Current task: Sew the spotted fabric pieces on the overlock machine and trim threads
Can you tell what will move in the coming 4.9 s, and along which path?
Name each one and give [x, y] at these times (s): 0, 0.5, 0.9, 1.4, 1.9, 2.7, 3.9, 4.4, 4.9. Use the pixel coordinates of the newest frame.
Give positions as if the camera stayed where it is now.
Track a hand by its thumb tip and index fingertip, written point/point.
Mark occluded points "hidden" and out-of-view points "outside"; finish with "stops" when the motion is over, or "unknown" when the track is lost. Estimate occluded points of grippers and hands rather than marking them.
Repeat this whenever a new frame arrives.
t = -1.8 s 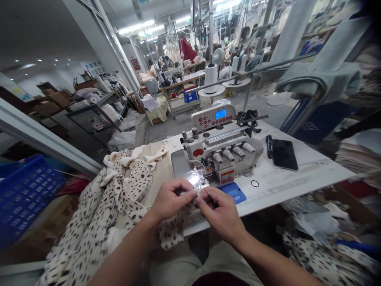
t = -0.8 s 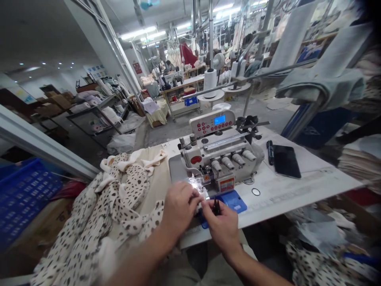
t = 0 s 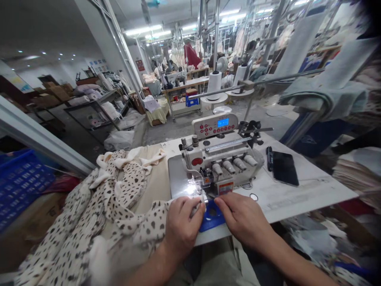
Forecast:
black thread snips: hidden hidden hidden hidden hidden [226, 240] [236, 221] outside outside
spotted cream fabric piece: [155, 222] [154, 224] [154, 223] [155, 219] [155, 219] [142, 232] [188, 247] [201, 266] [184, 243]
left hand: [200, 210]/[205, 205] [200, 211]/[204, 206] [200, 212]/[205, 204] [199, 205]/[204, 198] [201, 214]/[203, 198] [178, 191]/[181, 184] [201, 264]/[203, 226] [157, 223]/[162, 215] [161, 195]/[160, 201]
right hand: [218, 198]/[219, 210] [213, 199]/[218, 210] [213, 199]/[217, 209] [211, 195]/[214, 204] [221, 206]/[224, 216] [213, 233]/[222, 245] [224, 216]/[224, 222] outside [238, 282]/[239, 284]

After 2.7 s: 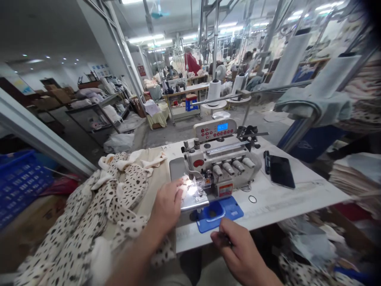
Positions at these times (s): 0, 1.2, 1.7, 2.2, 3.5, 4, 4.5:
black thread snips: [226, 238] [236, 220] outside outside hidden [234, 266] [221, 253]
spotted cream fabric piece: [146, 230] [190, 245] [203, 264] [186, 241] [209, 216] [195, 249] [167, 243]
left hand: [181, 191]/[183, 184] [203, 261]/[205, 225] [160, 222]/[165, 214] [166, 194]/[165, 199] outside outside/[196, 282] [142, 201]/[143, 182]
right hand: [214, 232]/[223, 243] [225, 215]/[224, 222] [272, 284]/outside [239, 280]/[239, 283] unknown

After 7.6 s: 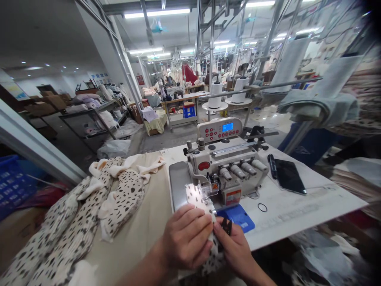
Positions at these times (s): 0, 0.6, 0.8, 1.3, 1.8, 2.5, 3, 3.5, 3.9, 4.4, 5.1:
black thread snips: [226, 226] [227, 226] [226, 226] [228, 225] [227, 225] [226, 227] [225, 232] [232, 243] [233, 235] [225, 229] [224, 227]
spotted cream fabric piece: [205, 214] [199, 201] [197, 200] [196, 198] [194, 197] [195, 197] [196, 195] [207, 217] [206, 217] [204, 201] [208, 212]
left hand: [208, 244]/[219, 228] [208, 241]/[216, 226] [208, 240]/[216, 225] [209, 243]/[217, 226] [210, 243]/[217, 226] [208, 239]/[215, 224] [202, 234]/[212, 222] [185, 219]/[194, 217] [197, 230]/[209, 221] [203, 229]/[211, 217] [204, 223]/[211, 212]
right hand: [214, 222]/[206, 226] [214, 223]/[205, 226] [214, 222]/[206, 225] [215, 222]/[210, 229] [215, 221]/[208, 227] [213, 223]/[207, 228] [215, 228]/[204, 231] [212, 246]/[208, 248] [217, 246]/[212, 230] [210, 228]/[211, 231] [211, 226]/[211, 235]

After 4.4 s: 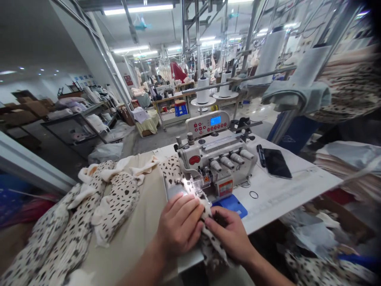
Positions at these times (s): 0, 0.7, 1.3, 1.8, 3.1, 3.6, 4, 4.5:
spotted cream fabric piece: [198, 195] [202, 205] [202, 211] [201, 209] [196, 201] [195, 199] [185, 192] [183, 188]
left hand: [198, 222]/[205, 209] [198, 216]/[204, 205] [193, 218]/[198, 205] [195, 217]/[199, 204] [187, 213]/[195, 205] [190, 216]/[197, 204] [193, 225]/[202, 215] [193, 215]/[199, 206]
right hand: [205, 220]/[206, 223] [205, 218]/[206, 226] [202, 223]/[201, 222] [199, 221]/[199, 223] [197, 221]/[202, 231] [202, 220]/[201, 226] [199, 222]/[201, 228] [202, 222]/[200, 229]

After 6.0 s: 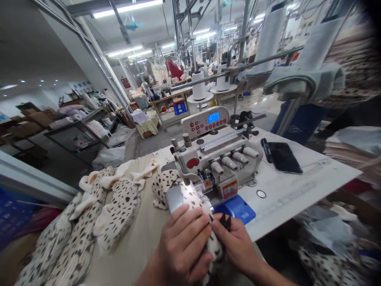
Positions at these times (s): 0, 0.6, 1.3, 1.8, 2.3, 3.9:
spotted cream fabric piece: [190, 199] [185, 197] [185, 196] [184, 195] [183, 193] [166, 180]
left hand: [209, 256]/[213, 230] [209, 252]/[214, 230] [209, 251]/[214, 230] [209, 249]/[214, 229] [207, 246]/[213, 228] [184, 212]/[177, 193]

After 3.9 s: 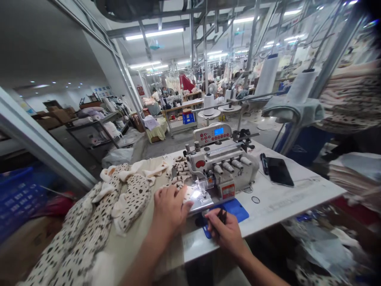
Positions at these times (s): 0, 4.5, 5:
left hand: [191, 200]/[186, 187] [123, 230]/[123, 235] [133, 201]/[130, 202]

